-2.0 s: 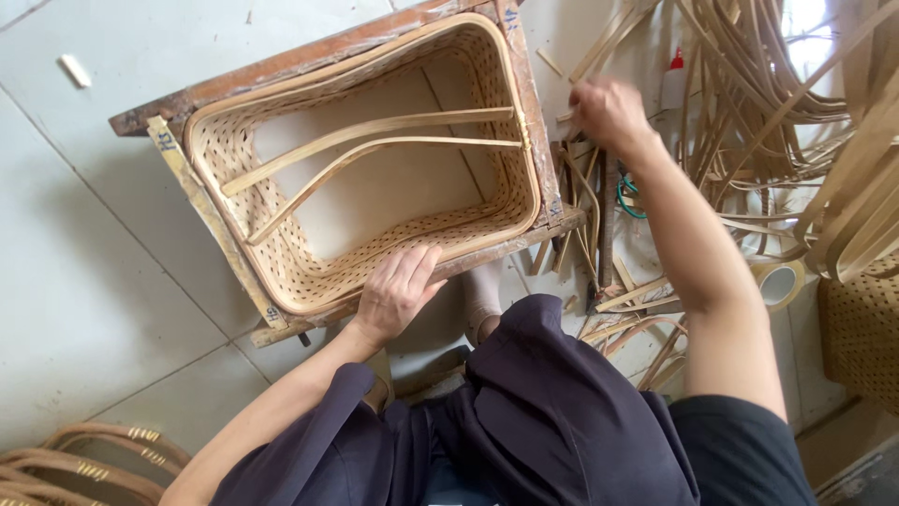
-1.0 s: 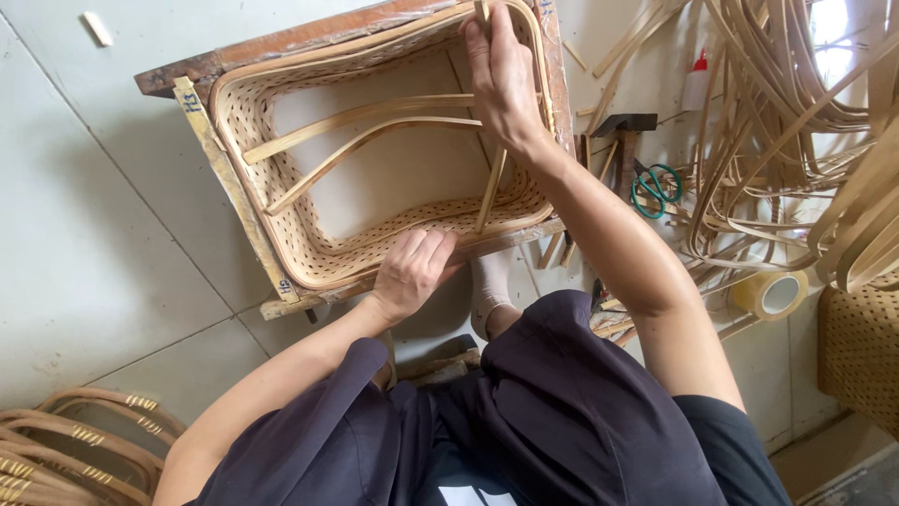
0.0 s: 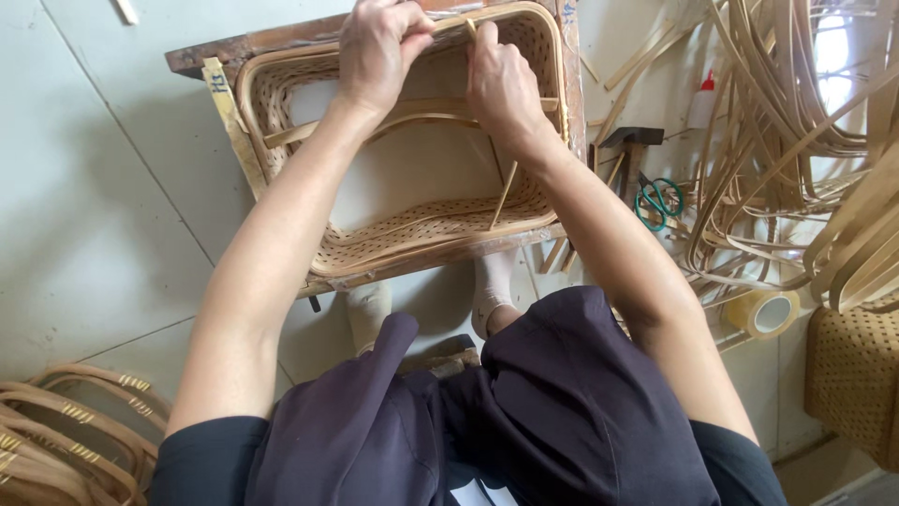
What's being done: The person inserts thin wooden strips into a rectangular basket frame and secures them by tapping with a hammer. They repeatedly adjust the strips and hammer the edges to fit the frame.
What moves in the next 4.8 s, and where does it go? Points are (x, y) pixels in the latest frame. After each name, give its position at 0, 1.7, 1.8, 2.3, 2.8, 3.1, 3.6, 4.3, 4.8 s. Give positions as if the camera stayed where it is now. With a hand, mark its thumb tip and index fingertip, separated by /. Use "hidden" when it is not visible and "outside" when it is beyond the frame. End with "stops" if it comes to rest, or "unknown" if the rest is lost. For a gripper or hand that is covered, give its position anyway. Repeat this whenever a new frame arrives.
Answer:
thin bamboo strip: (513, 134) (530, 120) stops
thin bamboo strip: hidden hidden hidden hidden (529, 174) (457, 170) (465, 156) (455, 148) (471, 129)
left hand: (431, 40)/(425, 30) (415, 275)/(405, 249) (419, 278)/(409, 249) (423, 278)/(408, 250) (429, 280)/(414, 255) (432, 280)/(413, 256) (395, 97)/(387, 73) (385, 33)/(381, 29) (358, 57)/(354, 56)
right hand: (477, 44)/(486, 50) (577, 140)/(565, 133) (637, 91)/(639, 82) (600, 144)/(604, 129) (579, 21)/(562, 10) (441, 32)/(429, 36) (434, 54)/(435, 65) (415, 63)/(423, 67) (650, 147)/(655, 145)

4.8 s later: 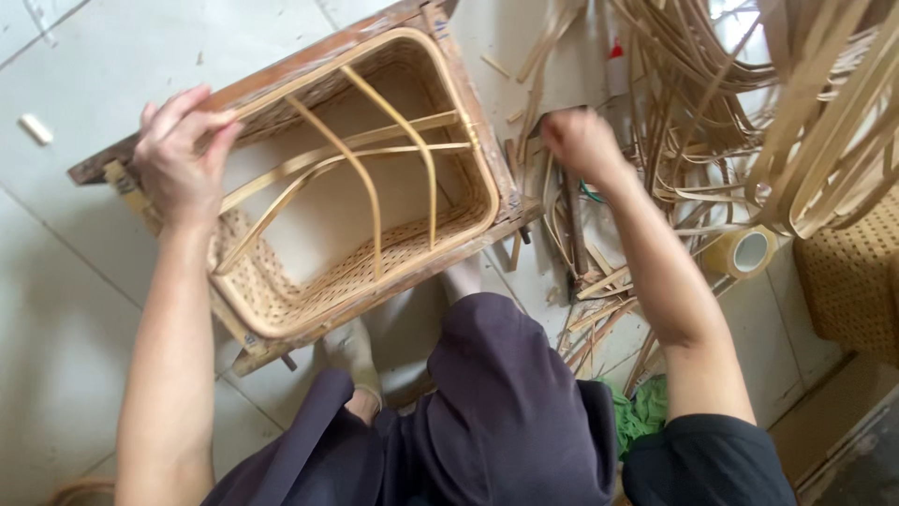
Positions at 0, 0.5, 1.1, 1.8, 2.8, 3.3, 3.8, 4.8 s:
thin bamboo strip: hidden (569, 147) (314, 227) (272, 231) (243, 302) stops
thin bamboo strip: hidden hidden hidden hidden hidden hidden (306, 288) (250, 243)
left hand: (236, 128)/(230, 129) (223, 125)/(218, 127) (244, 112)/(235, 107) (231, 116)/(227, 111) (188, 140)/(197, 120) (191, 133)/(194, 112) (185, 139)/(178, 136) (172, 127)/(164, 124)
right hand: (541, 127)/(546, 125) (564, 141)/(567, 135) (299, 88)/(296, 87) (264, 133)/(273, 134) (544, 130)/(542, 121) (527, 155)/(533, 133) (359, 76)/(337, 83) (218, 135)/(235, 140)

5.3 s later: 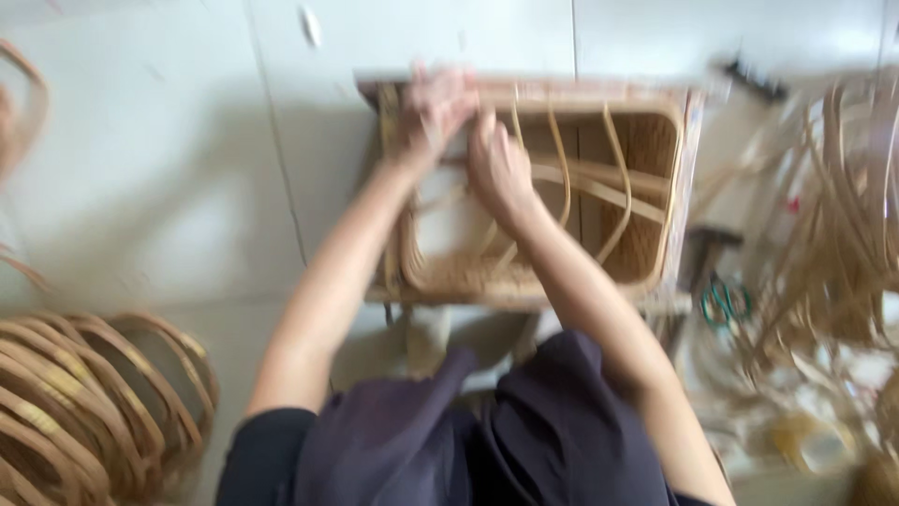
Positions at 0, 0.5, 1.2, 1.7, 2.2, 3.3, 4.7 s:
woven basket in wooden frame: (537, 193) (546, 215) (560, 165) (554, 219) (531, 264) stops
hammer with wooden handle: (709, 256) (709, 256) (709, 256) (726, 301) (759, 311) (492, 280) (462, 251)
left hand: (468, 106)/(473, 103) (402, 249)/(378, 218) (432, 216)/(395, 185) (449, 257)/(446, 246) (452, 254)/(450, 242) (432, 230)/(394, 166) (379, 174)/(403, 171)
right hand: (482, 143)/(489, 108) (716, 296)/(694, 284) (725, 273)/(696, 252) (701, 312)/(734, 308) (736, 312)/(750, 312) (500, 319)/(491, 277) (466, 300)/(452, 264)

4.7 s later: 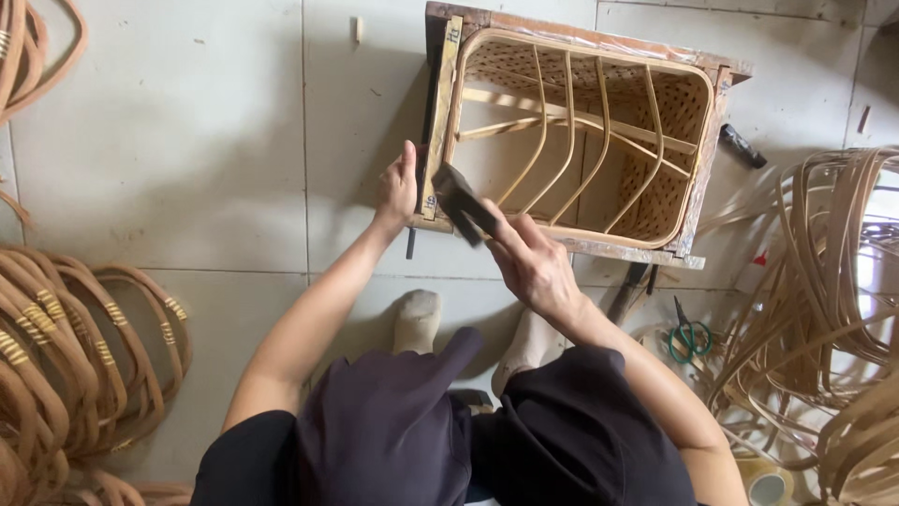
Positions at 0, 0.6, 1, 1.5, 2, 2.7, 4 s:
hammer with wooden handle: (480, 221) (502, 263) (516, 279) (520, 285) (527, 279) (556, 274) (680, 246)
left hand: (409, 149)/(425, 157) (460, 200)/(447, 169) (454, 249)/(483, 235) (439, 251)/(474, 235) (435, 253)/(478, 235) (436, 253)/(488, 233) (456, 256)/(481, 221)
right hand: (490, 250)/(489, 205) (514, 284)/(510, 243) (539, 300)/(525, 266) (529, 311)/(524, 274) (543, 304)/(541, 267) (557, 301)/(565, 263) (658, 267)/(690, 242)

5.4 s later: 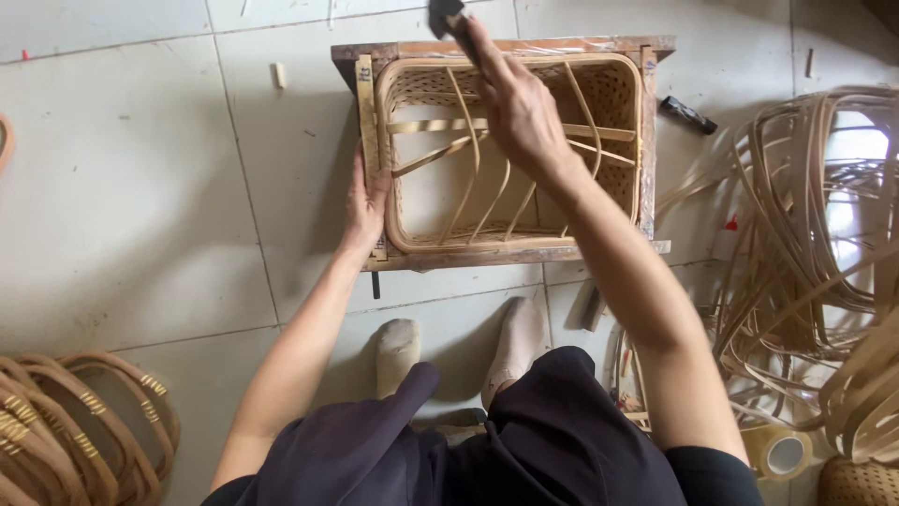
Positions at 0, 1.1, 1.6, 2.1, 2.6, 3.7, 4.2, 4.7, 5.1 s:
woven basket in wooden frame: (508, 152) (508, 152) (508, 152) (508, 152) (508, 152) (489, 154) (484, 129) (477, 152) (470, 130)
hammer with wooden handle: (465, 39) (409, 168) (433, 224) (540, 270) (705, 226) (652, 276) (652, 276) (652, 276) (645, 252)
left hand: (384, 169)/(362, 136) (403, 209)/(373, 144) (389, 208)/(383, 154) (392, 191)/(351, 145) (384, 150)/(368, 133) (339, 164)/(336, 139) (308, 176)/(297, 164) (332, 188)/(330, 171) (353, 114)/(321, 100)
right hand: (479, 77)/(478, 20) (437, 205)/(417, 153) (467, 249)/(440, 209) (543, 297)/(552, 258) (676, 252)/(708, 231) (615, 168)/(622, 155) (618, 155)/(620, 140) (619, 200)/(624, 183) (655, 238)/(678, 236)

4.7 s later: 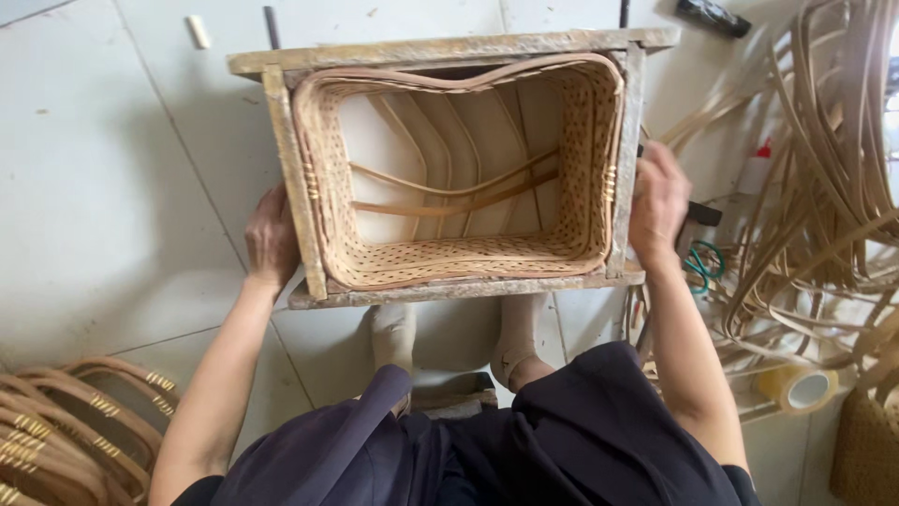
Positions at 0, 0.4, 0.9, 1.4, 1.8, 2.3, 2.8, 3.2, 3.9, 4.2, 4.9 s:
woven basket in wooden frame: (457, 171) (444, 156) stops
hammer with wooden handle: (692, 225) (673, 230) (751, 206) (533, 178) (407, 223) (394, 171) (371, 78) (545, 104) (628, 151) outside (697, 174)
left hand: (294, 197)/(288, 177) (302, 107)/(263, 87) (309, 95)/(266, 71) (310, 76)/(262, 50) (305, 73)/(254, 46) (304, 87)/(259, 63) (305, 106)/(261, 81) (296, 109)/(254, 88) (294, 118)/(253, 96) (277, 113)/(250, 93) (293, 169)/(293, 131)
right hand: (644, 178)/(651, 157) (685, 210)/(713, 207) (753, 198)/(764, 196) (517, 174)/(511, 180) (356, 181)/(367, 193) (346, 140)/(354, 151) (354, 86)/(356, 80) (515, 129)/(534, 76) (605, 123)/(615, 131) outside (670, 158)/(688, 152)

